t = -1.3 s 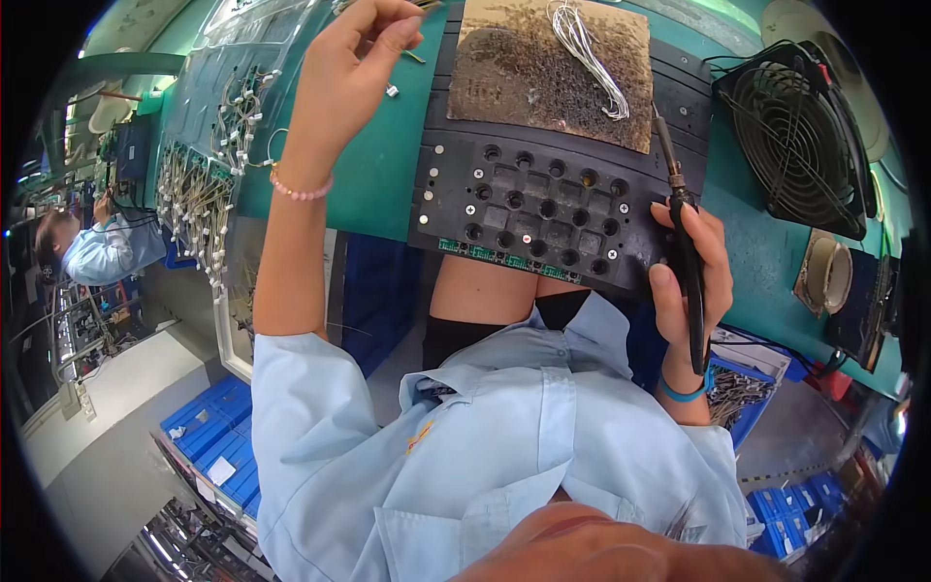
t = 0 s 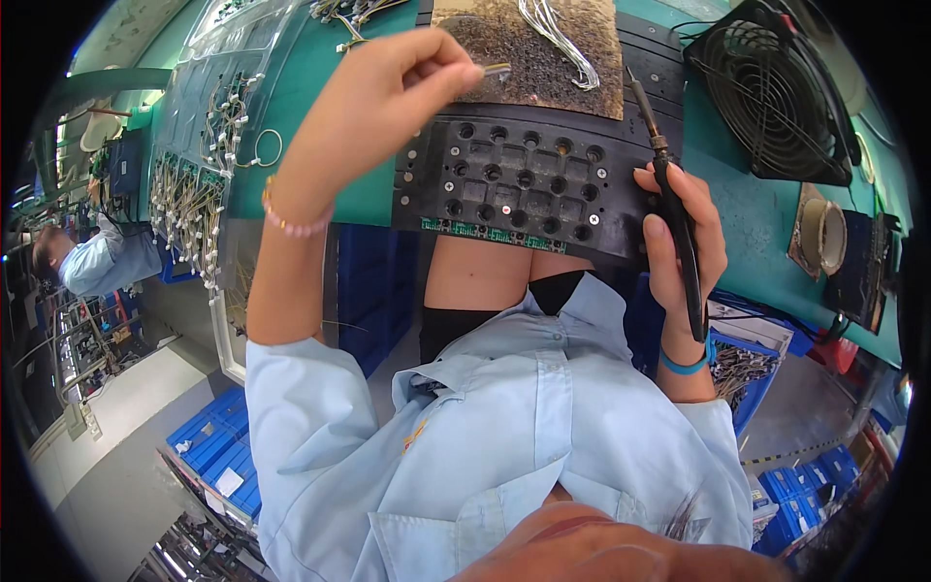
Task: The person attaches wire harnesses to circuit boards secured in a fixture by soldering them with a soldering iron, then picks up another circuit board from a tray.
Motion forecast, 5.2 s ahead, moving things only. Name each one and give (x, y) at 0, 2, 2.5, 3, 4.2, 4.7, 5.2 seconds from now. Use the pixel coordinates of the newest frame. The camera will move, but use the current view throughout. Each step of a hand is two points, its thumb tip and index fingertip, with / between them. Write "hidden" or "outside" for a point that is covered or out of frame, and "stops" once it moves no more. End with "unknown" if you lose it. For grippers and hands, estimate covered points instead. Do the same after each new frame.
black soldering iron: (669, 196) (628, 258) (610, 255) (609, 258) (672, 242) (650, 232) (604, 226)
wire harness with white connector: (490, 68) (558, 270) (539, 263) (540, 272) (621, 255) (591, 253) (537, 248)
right hand: (641, 219)/(661, 164) (562, 293)/(618, 206) (550, 289)/(591, 201) (556, 281)/(595, 200) (600, 277)/(644, 208) (579, 275)/(625, 197) (541, 264)/(566, 196)

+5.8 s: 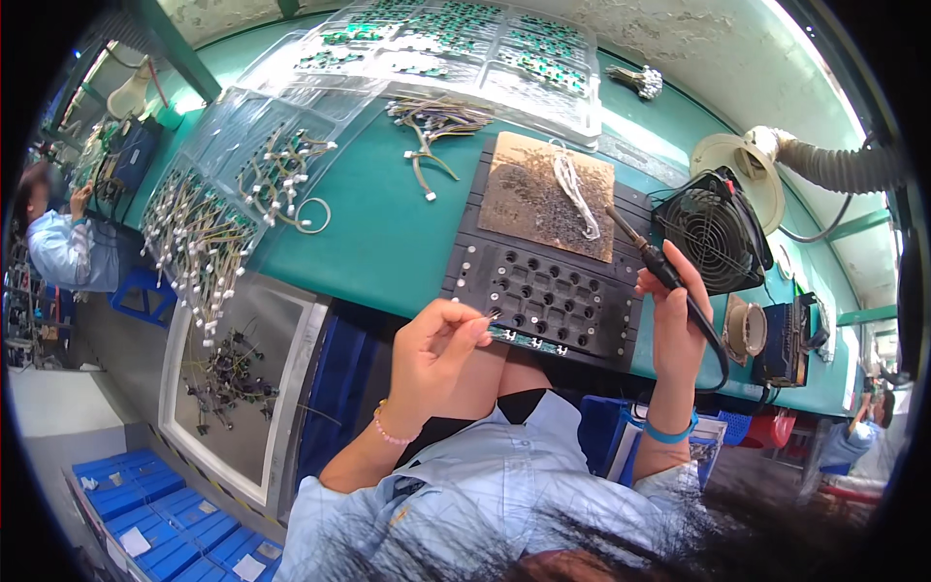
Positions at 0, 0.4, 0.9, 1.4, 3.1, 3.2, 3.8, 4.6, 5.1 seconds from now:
black soldering iron: (663, 271) (655, 273) (656, 291) (660, 288) (561, 373) stops
wire harness with white connector: (487, 319) (441, 335) (440, 337) (441, 337) (461, 335) stops
left hand: (468, 334)/(466, 329) (424, 350)/(420, 347) (423, 353)/(419, 348) (423, 353)/(419, 349) (448, 350)/(444, 346) (452, 353)/(448, 349) stops
right hand: (648, 289)/(649, 252) (635, 286)/(644, 265) (637, 303)/(643, 286) (635, 294)/(641, 281) (544, 390)/(565, 369) stops

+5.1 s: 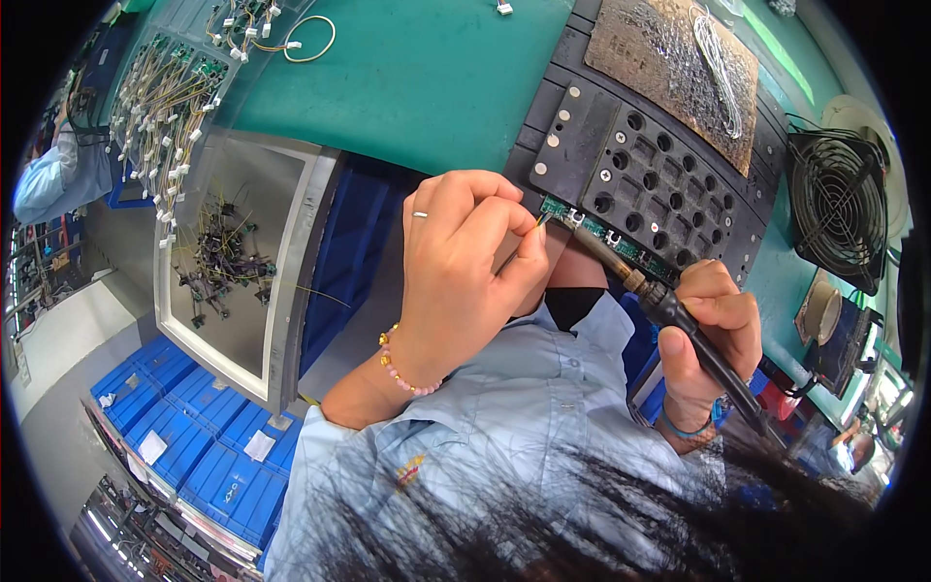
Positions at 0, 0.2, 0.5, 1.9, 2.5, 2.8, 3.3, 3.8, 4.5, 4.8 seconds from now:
wire harness with white connector: (540, 221) (543, 221) (545, 222) (544, 217) (528, 239) (527, 239) (526, 240) (531, 240) (545, 222) (549, 221)

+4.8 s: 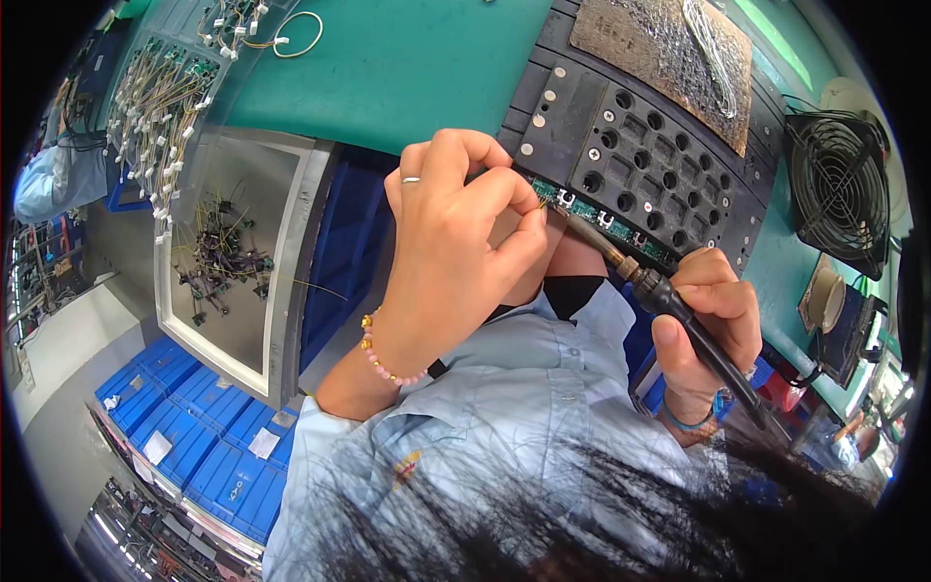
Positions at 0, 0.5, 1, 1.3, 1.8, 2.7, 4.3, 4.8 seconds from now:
black soldering iron: (671, 306) (664, 302) (677, 305) (678, 311) (664, 309) (686, 307) (669, 315) (768, 267)
wire harness with white connector: (541, 205) (543, 204) (541, 205) (545, 208) (537, 214) (536, 217) (535, 223) (502, 244)
left hand: (518, 222)/(511, 217) (512, 217)/(506, 217) (509, 219)/(506, 215) (524, 228)/(517, 226) (523, 224)/(515, 226) (506, 221)/(506, 220) (517, 223)/(513, 224) (477, 188)/(476, 182)
right hand: (633, 322)/(672, 298) (630, 319)/(668, 295) (647, 320)/(683, 301) (657, 325)/(692, 308) (637, 324)/(674, 304) (661, 322)/(697, 306) (638, 329)/(675, 311) (755, 288)/(770, 275)

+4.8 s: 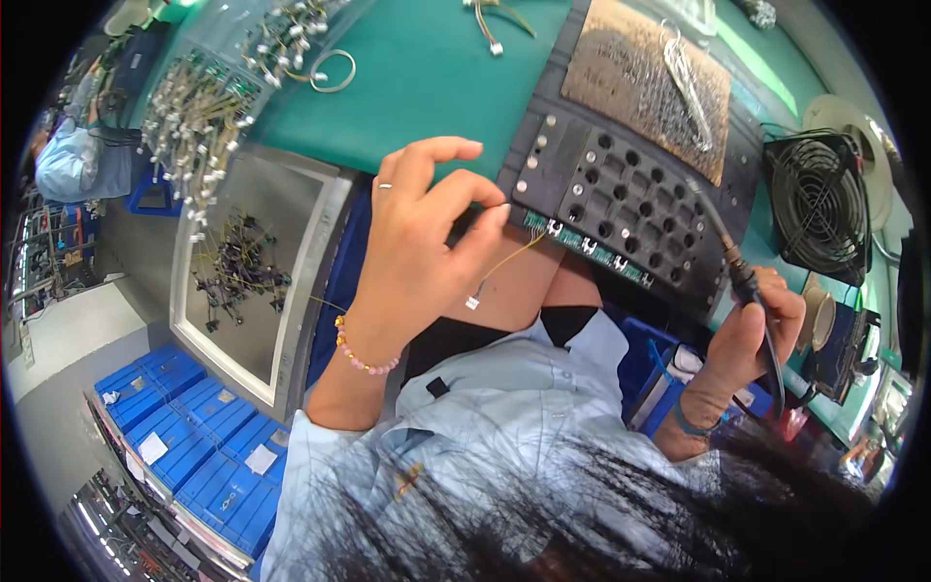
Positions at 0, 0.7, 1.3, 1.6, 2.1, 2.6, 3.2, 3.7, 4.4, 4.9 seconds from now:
black soldering iron: (745, 284) (731, 255) (728, 257) (730, 258) (730, 261) (729, 262) (733, 252) (755, 286) (743, 313) (704, 297)
wire harness with white connector: (483, 23) (481, 18) (455, 37) (436, 37) (639, 95) (634, 103) (678, 207) (706, 356) (679, 402) (677, 352)
left hand: (481, 218)/(480, 213) (442, 15)/(428, 16) (417, 35)/(409, 43) (393, 39)/(371, 48) (589, 76)/(556, 70) (586, 87)/(555, 83) (580, 76)/(559, 70) (653, 317)/(654, 308) (640, 360)/(639, 350) (641, 315)/(640, 303)
right hand: (732, 304)/(748, 292) (715, 265)/(728, 254) (710, 270)/(725, 259) (712, 273)/(728, 261) (712, 275)/(728, 262) (714, 277)/(730, 264) (714, 264)/(731, 249) (695, 304)/(750, 243) (668, 342)/(753, 279) (644, 328)/(710, 273)

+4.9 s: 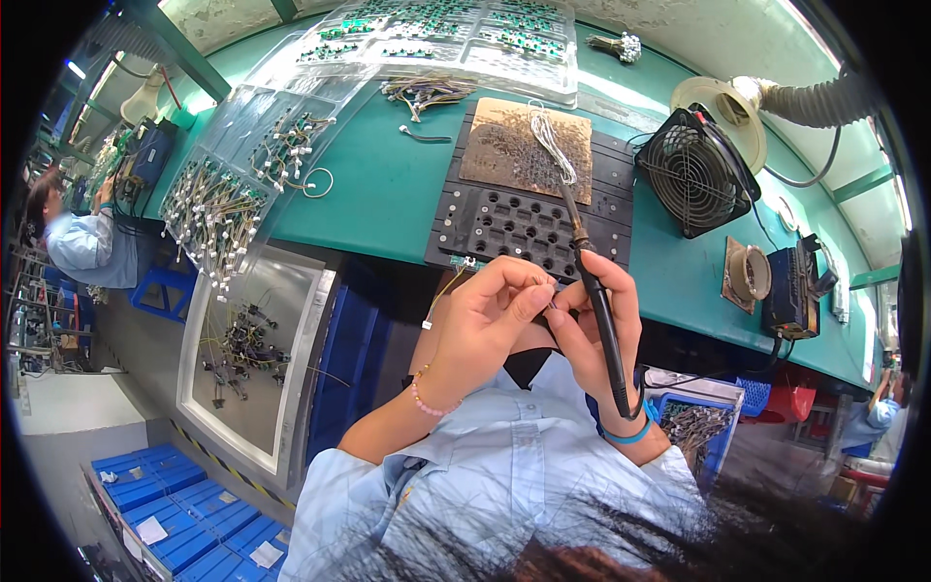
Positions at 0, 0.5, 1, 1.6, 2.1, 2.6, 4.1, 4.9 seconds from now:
black soldering iron: (589, 274) (675, 243) (642, 239) (644, 231) (652, 224) (659, 231) (569, 314) (571, 315)
wire harness with white connector: (553, 297) (517, 275) (448, 275) (441, 270) (438, 272) (448, 272) (478, 284) (481, 286)
left hand: (539, 298)/(536, 291) (508, 288)/(505, 285) (438, 286)/(434, 283) (432, 283)/(427, 277) (426, 286)/(421, 282) (432, 288)/(428, 283) (467, 300)/(462, 297) unknown
right hand: (553, 314)/(584, 253) (673, 250)/(677, 216) (626, 250)/(630, 225) (625, 242)/(621, 220) (631, 235)/(631, 210) (635, 244)/(641, 226) (549, 332)/(570, 308) (548, 334)/(567, 311)

